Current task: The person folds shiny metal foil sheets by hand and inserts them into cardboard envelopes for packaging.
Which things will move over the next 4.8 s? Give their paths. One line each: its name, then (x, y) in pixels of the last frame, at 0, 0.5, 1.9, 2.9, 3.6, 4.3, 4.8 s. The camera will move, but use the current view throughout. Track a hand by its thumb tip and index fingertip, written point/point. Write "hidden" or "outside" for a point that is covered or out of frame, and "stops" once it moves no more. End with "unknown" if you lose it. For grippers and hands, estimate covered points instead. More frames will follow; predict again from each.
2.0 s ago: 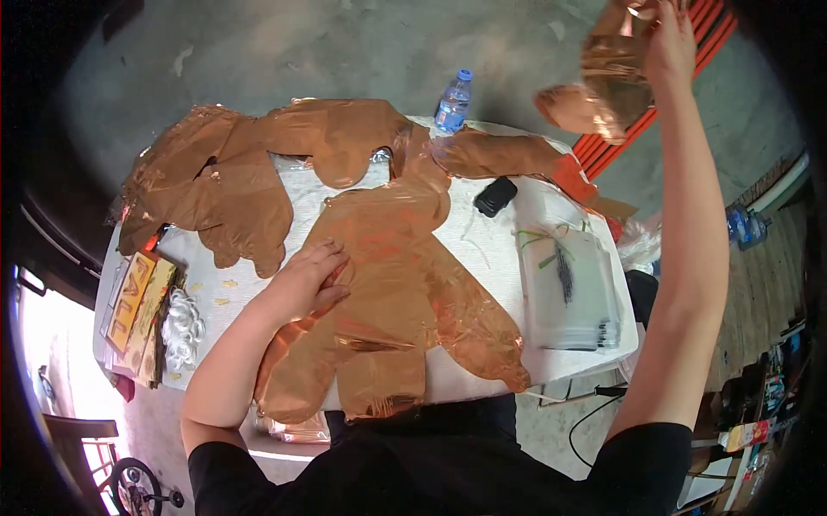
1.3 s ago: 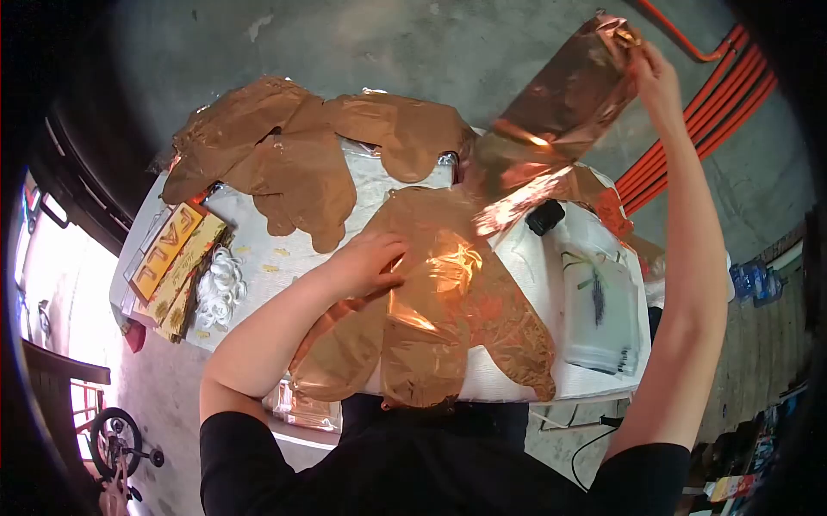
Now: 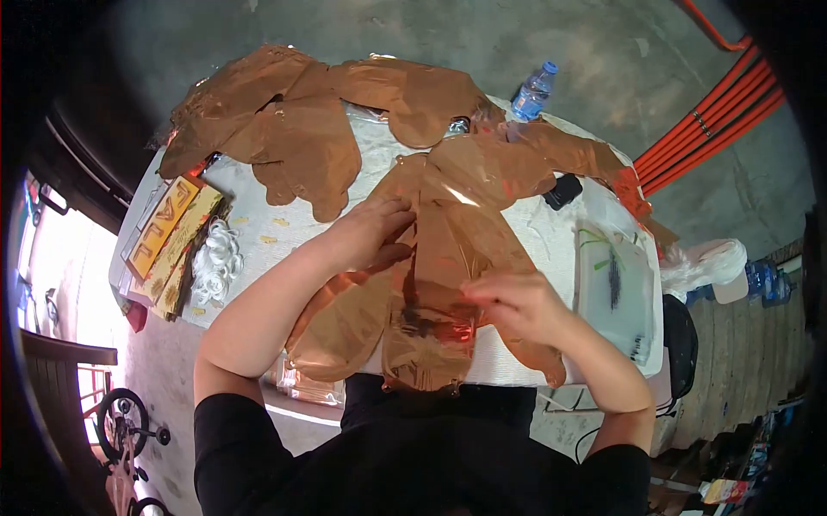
large lobed copper foil sheet: (381, 284) (367, 294) (363, 301) (365, 296) (364, 301) (372, 275) (478, 266)
narrow copper foil sheet: (452, 239) (435, 260) (431, 275) (438, 261) (434, 268) (452, 244) (456, 246)
left hand: (404, 254)/(412, 216) (411, 247)/(430, 223) (387, 251)/(400, 213) (394, 251)/(383, 230) (385, 251)/(398, 213) (412, 215)/(414, 205) (464, 208)/(470, 189)
right hand: (483, 306)/(474, 295) (468, 400)/(437, 368) (430, 249)/(450, 201) (398, 284)/(416, 227) (392, 288)/(411, 230) (388, 290)/(415, 228) (395, 286)/(421, 228)

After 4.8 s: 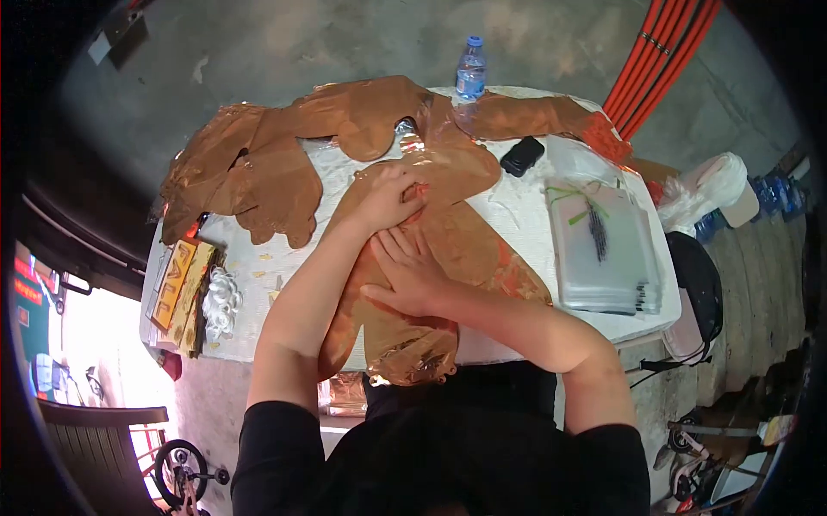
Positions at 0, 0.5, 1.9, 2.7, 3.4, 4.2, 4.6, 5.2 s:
large lobed copper foil sheet: (452, 252) (432, 273) (413, 281) (406, 277) (401, 289) (394, 283) (391, 268) (393, 268)
narrow copper foil sheet: (420, 239) (417, 260) (443, 163) (424, 153) (397, 165) (391, 162) hidden hidden
left hand: (422, 201)/(423, 183) (425, 206)/(423, 184) (423, 204)/(430, 186) (412, 199)/(419, 182) (405, 195)/(408, 184) (408, 189)/(406, 176) (363, 143)/(367, 135) (430, 181)/(420, 155)
right hand: (367, 288)/(379, 231) (498, 385)/(503, 349) (403, 269)/(393, 252) (415, 207)/(430, 173) (414, 264)/(397, 240) (407, 283)/(414, 231) (407, 282)/(414, 232) unknown

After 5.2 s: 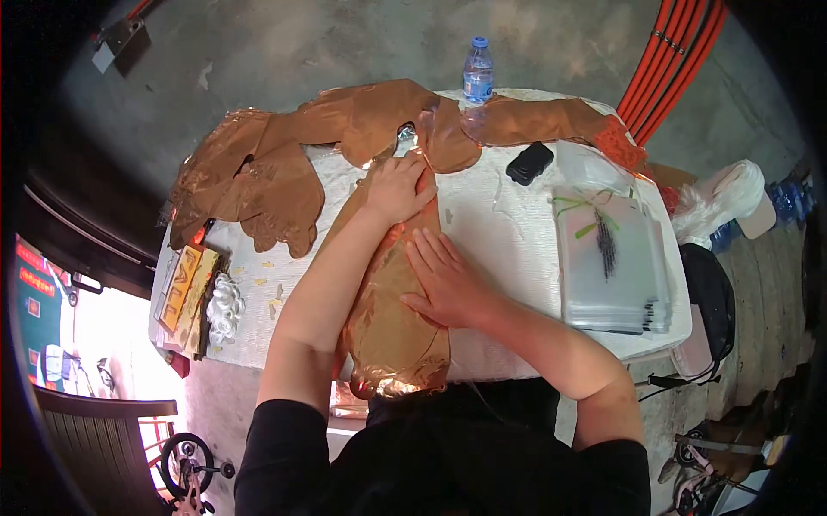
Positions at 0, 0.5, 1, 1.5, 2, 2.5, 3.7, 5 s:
large lobed copper foil sheet: (394, 277) (398, 279) (380, 287) (375, 290) (375, 289) (390, 295) (403, 287) (395, 276)
left hand: (433, 189)/(423, 162) (438, 179)/(425, 159) (391, 209)/(387, 191) (310, 341)/(286, 317) (285, 345)/(277, 340) (349, 363)/(339, 331) (389, 323)/(385, 266) (375, 263)/(366, 219)

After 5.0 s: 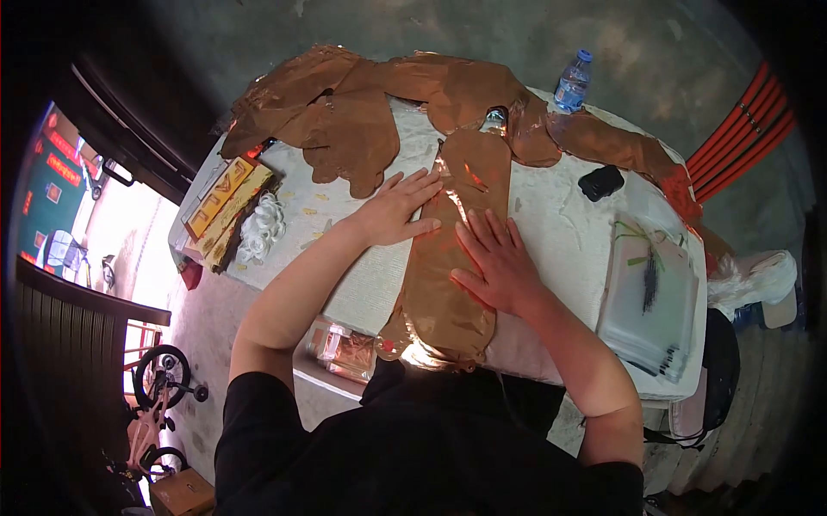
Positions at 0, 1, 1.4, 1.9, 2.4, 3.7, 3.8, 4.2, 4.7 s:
large lobed copper foil sheet: (452, 245) (451, 249) (446, 269) (445, 291) (454, 288) (462, 229) stops
left hand: (437, 227)/(438, 182) (432, 230)/(442, 200) (390, 331)/(410, 290) (405, 313)/(424, 295) (406, 302)/(423, 291) (417, 250)/(415, 222) (421, 269)/(427, 231) (430, 300)/(444, 264) (432, 301)/(445, 265)

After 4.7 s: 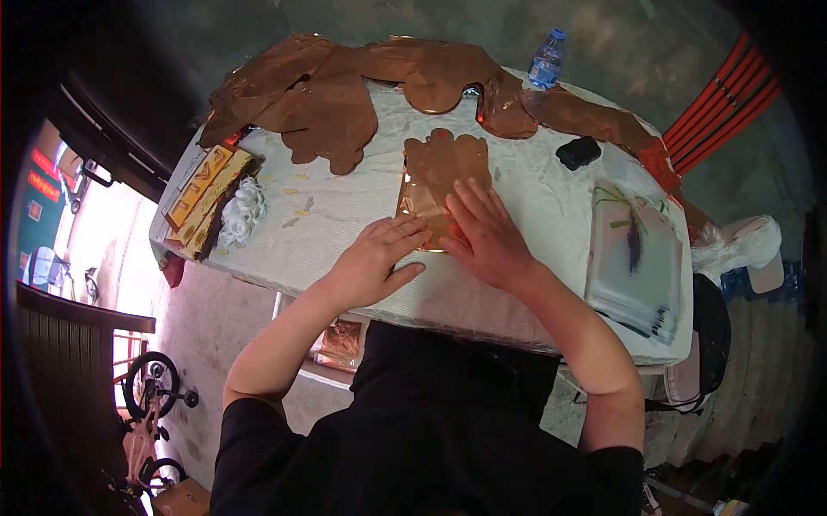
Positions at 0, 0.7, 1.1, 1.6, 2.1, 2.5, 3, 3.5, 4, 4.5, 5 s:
left hand: (418, 270)/(428, 233) (393, 203)/(405, 187) (399, 205)/(420, 189) (411, 167)/(411, 149) (400, 177)/(405, 155) (392, 214)/(405, 202) (409, 213)/(403, 181) (394, 263)/(416, 232) (402, 228)/(416, 198) (429, 214)/(440, 187) (433, 219)/(443, 186)

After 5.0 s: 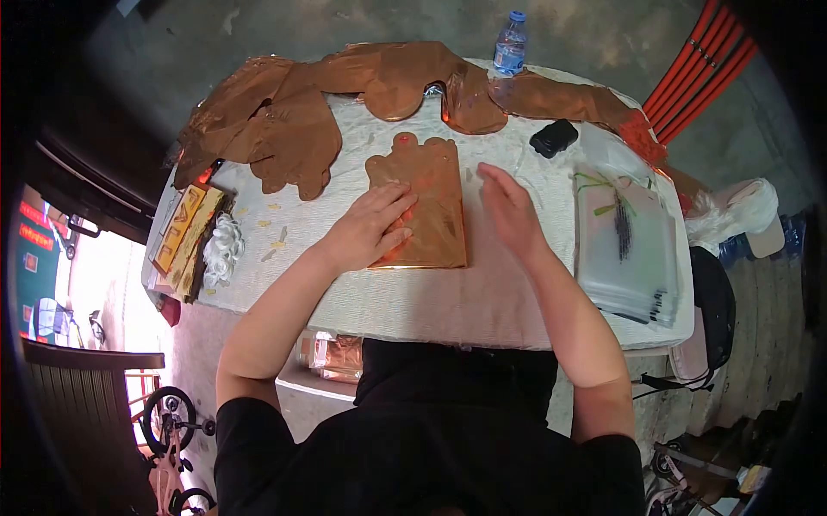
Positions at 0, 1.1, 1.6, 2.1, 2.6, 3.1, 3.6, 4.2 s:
large lobed copper foil sheet: (421, 206) (413, 203) (411, 202) (415, 222) (419, 243) (424, 277) (429, 281) (430, 282)
left hand: (406, 232)/(412, 197) (386, 184)/(370, 181) (391, 173)/(384, 172) (381, 196)/(384, 194) (379, 217)/(380, 214) (373, 252)/(383, 240) (395, 304)/(406, 273) (398, 305)/(408, 277)

